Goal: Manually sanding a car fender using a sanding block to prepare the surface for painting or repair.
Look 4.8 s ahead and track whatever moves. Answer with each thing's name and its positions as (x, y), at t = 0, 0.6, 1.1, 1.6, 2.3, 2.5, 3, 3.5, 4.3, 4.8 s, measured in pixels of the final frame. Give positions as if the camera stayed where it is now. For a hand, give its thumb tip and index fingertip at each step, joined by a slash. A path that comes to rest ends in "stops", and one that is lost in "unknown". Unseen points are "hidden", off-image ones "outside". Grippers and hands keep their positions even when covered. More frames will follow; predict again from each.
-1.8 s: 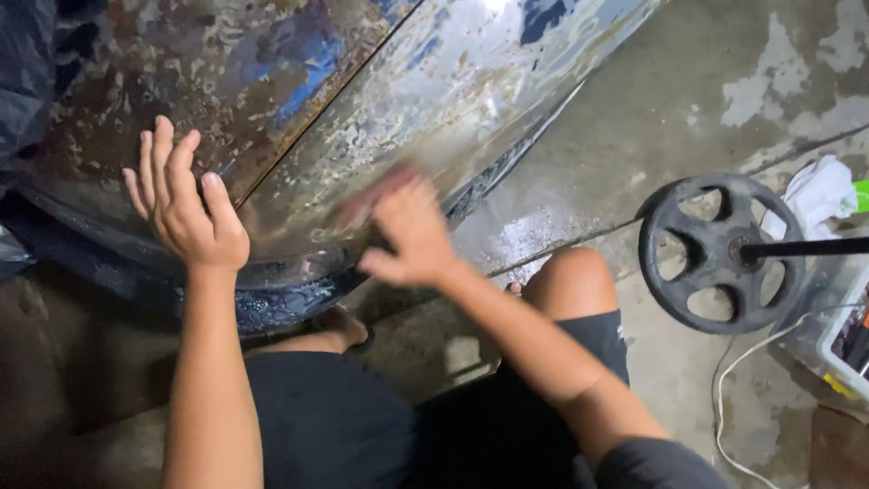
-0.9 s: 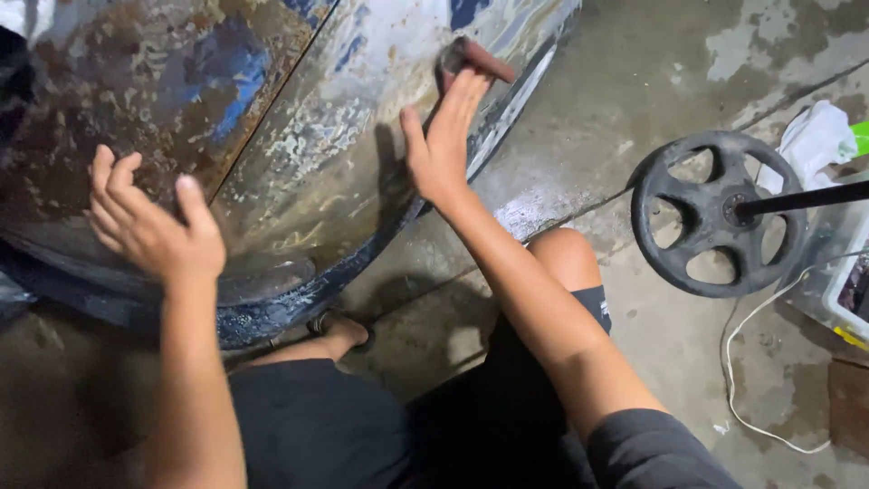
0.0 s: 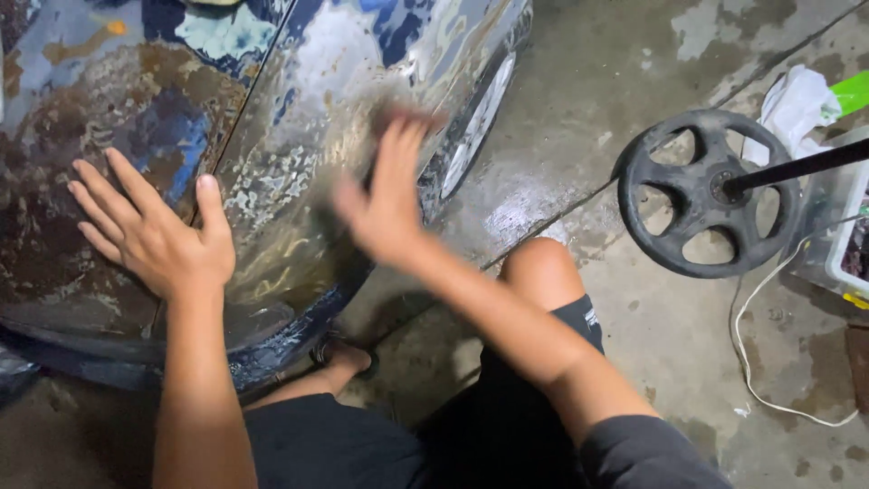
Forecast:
reddish-brown sanding block with sandpaper: (407, 122) (445, 77) (445, 76) (294, 82) (283, 64) (247, 115) (195, 217) (172, 240) (338, 20) (305, 14)
left hand: (202, 177)/(112, 154) (209, 180)/(123, 154) (201, 181)/(108, 147) (135, 190)/(60, 161) (123, 261)/(78, 223) (119, 261)/(70, 222) (121, 258)/(90, 217) (106, 266)/(89, 224) (131, 261)/(92, 223) (130, 256)/(88, 218)
right hand: (340, 176)/(397, 122) (381, 111)/(438, 74) (384, 113)/(437, 79) (262, 171)/(261, 82) (289, 163)/(243, 78) (248, 195)/(212, 121) (213, 280)/(142, 232) (190, 307)/(149, 255) (341, 78)/(324, 24) (309, 91)/(292, 21)

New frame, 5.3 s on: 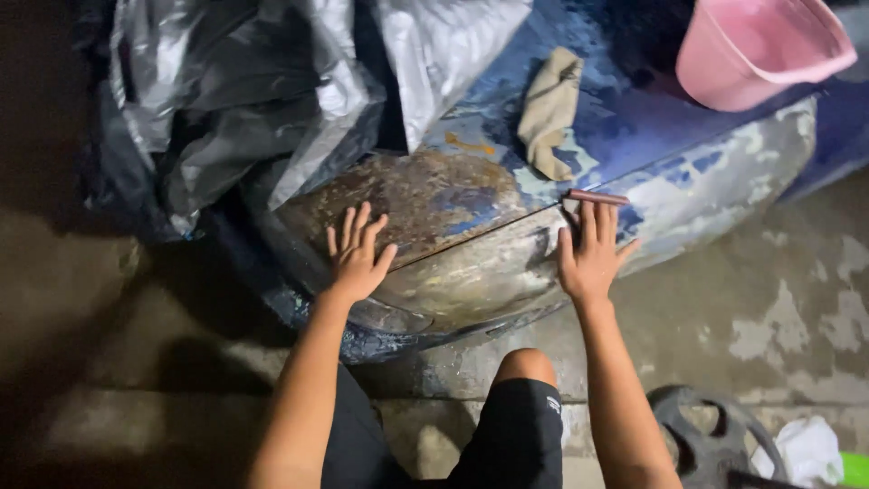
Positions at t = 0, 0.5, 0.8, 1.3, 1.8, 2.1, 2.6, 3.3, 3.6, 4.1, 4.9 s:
reddish-brown sanding block with sandpaper: (593, 202) (581, 196) (419, 260) (415, 256) (452, 237) (580, 197) (476, 236) (596, 191) (422, 268) (416, 266) (605, 198)
left hand: (392, 247)/(384, 218) (391, 242)/(385, 215) (389, 240)/(384, 210) (388, 247)/(382, 215) (382, 240)/(383, 215) (390, 238)/(390, 213) (381, 230)/(386, 207) (385, 233)/(382, 205) (384, 232)/(381, 205) (383, 238)/(377, 210) (390, 241)/(382, 208)
right hand: (561, 229)/(585, 198) (560, 222)/(570, 194) (399, 311)/(413, 262) (389, 312)/(407, 259) (420, 278)/(443, 235) (544, 243)/(569, 198) (451, 286)/(463, 241) (570, 211)/(587, 188) (409, 313)/(421, 269) (397, 319)/(412, 267) (566, 224)/(596, 196)

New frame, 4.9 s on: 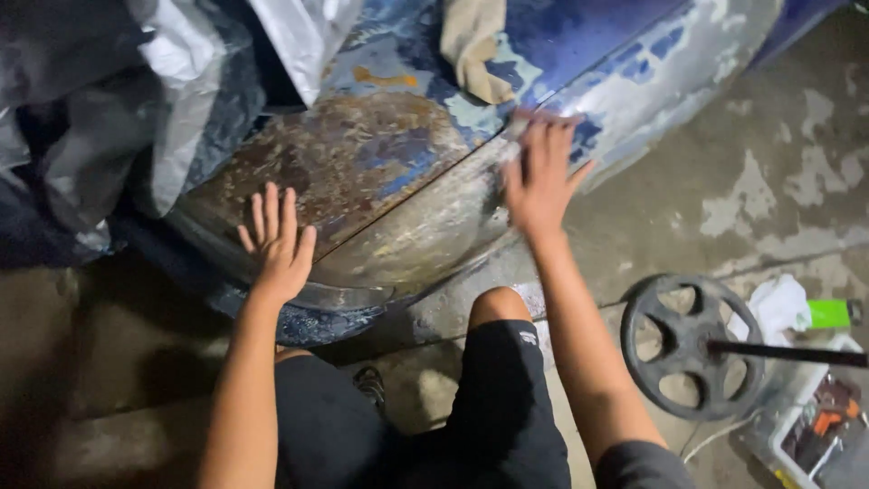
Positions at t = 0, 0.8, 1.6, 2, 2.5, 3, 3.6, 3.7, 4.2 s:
reddish-brown sanding block with sandpaper: (546, 122) (423, 225) (586, 134) (432, 264) (452, 250) (482, 218) (515, 197) (510, 204) (528, 207)
left hand: (309, 227)/(290, 189) (330, 211)/(291, 185) (322, 212)/(284, 187) (319, 216)/(281, 190) (319, 216)/(282, 189) (319, 210)/(282, 185) (319, 209)/(282, 186) (320, 211)/(285, 186) (322, 215)/(286, 189)
right hand: (508, 161)/(534, 122) (369, 282)/(412, 225) (529, 161)/(573, 137) (378, 306)/(417, 263) (393, 281)/(444, 248) (433, 221)/(478, 217) (450, 188)/(496, 193) (458, 203)/(491, 206) (460, 204)/(501, 201)

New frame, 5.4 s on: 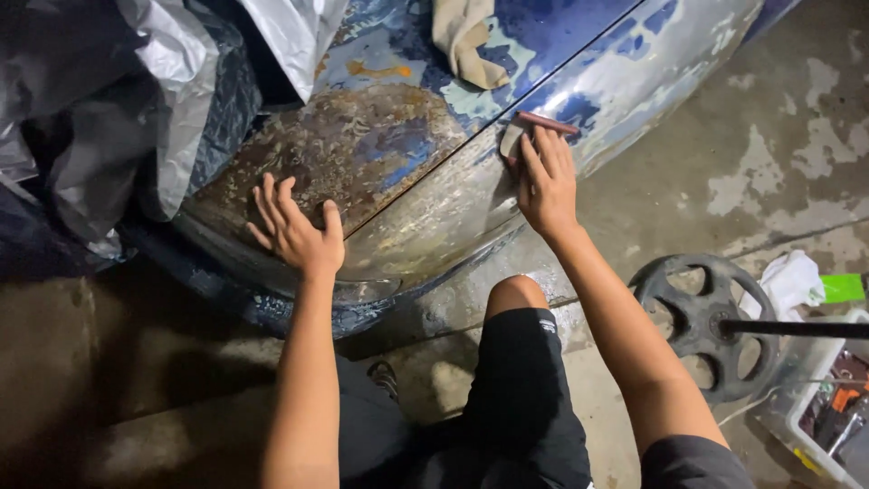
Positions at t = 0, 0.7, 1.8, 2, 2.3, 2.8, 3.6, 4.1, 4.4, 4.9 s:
reddish-brown sanding block with sandpaper: (540, 130) (524, 148) (372, 224) (458, 169) (390, 225) (390, 233) (539, 103) (549, 128) (487, 139) (523, 151)
left hand: (330, 203)/(291, 180) (331, 203)/(288, 180) (315, 212)/(287, 180) (316, 215)/(287, 183) (314, 212)/(287, 181) (310, 202)/(273, 190) (303, 197)/(269, 186) stops
right hand: (523, 162)/(520, 137) (466, 192)/(500, 147) (345, 297)/(356, 231) (405, 221)/(423, 157) (359, 289)/(368, 228) (352, 298)/(363, 236) (477, 150)/(515, 101) (474, 169)/(525, 120) (447, 191)/(468, 139) (449, 188)/(504, 143)

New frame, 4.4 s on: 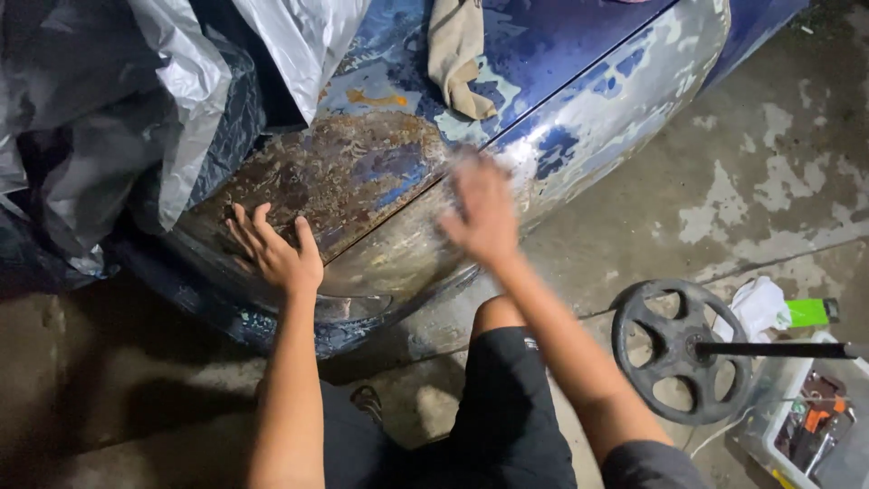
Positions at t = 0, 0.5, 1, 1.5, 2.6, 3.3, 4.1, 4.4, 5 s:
reddish-brown sanding block with sandpaper: (474, 164) (509, 175) (510, 185) (524, 184) (451, 219) (513, 208) (524, 191) (518, 199) (447, 223)
left hand: (301, 219)/(268, 208) (300, 217)/(268, 205) (303, 210)/(274, 200) (302, 215)/(274, 206) (379, 192)/(349, 156) (390, 182)/(367, 146) (386, 185)/(363, 151) stops
right hand: (437, 213)/(456, 164) (439, 210)/(490, 167) (450, 218)/(491, 178) (469, 211)/(502, 175) (400, 251)/(427, 207) (451, 235)/(492, 200) (462, 219)/(500, 181) (460, 226)/(494, 189) (401, 261)/(420, 212)

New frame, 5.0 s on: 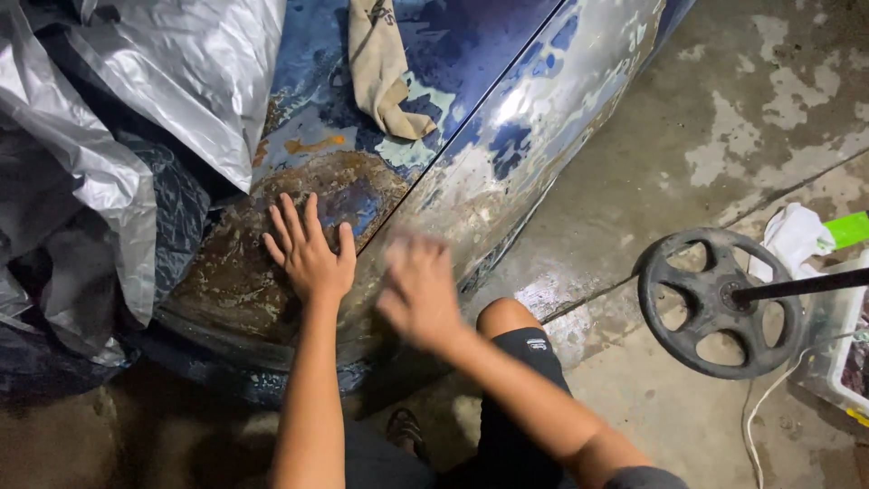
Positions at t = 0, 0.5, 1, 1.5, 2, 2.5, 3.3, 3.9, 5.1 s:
reddish-brown sanding block with sandpaper: (414, 246) (479, 166) (517, 132) (445, 193) (351, 292) (363, 293) (359, 273) (361, 271) (329, 278)
left hand: (344, 224)/(311, 196) (341, 223)/(308, 195) (349, 238)/(324, 203) (331, 308)/(312, 278) (342, 357)/(321, 339) (390, 316)/(363, 294) (364, 289)/(367, 276) (397, 258)/(365, 236) (375, 287)/(363, 248)
right hand: (380, 294)/(383, 244) (423, 206)/(449, 159) (459, 166)/(488, 125) (408, 238)/(408, 193) (359, 334)/(333, 310) (381, 347)/(361, 308) (408, 349)/(394, 309) (407, 368)/(384, 331) (524, 224)/(492, 232)

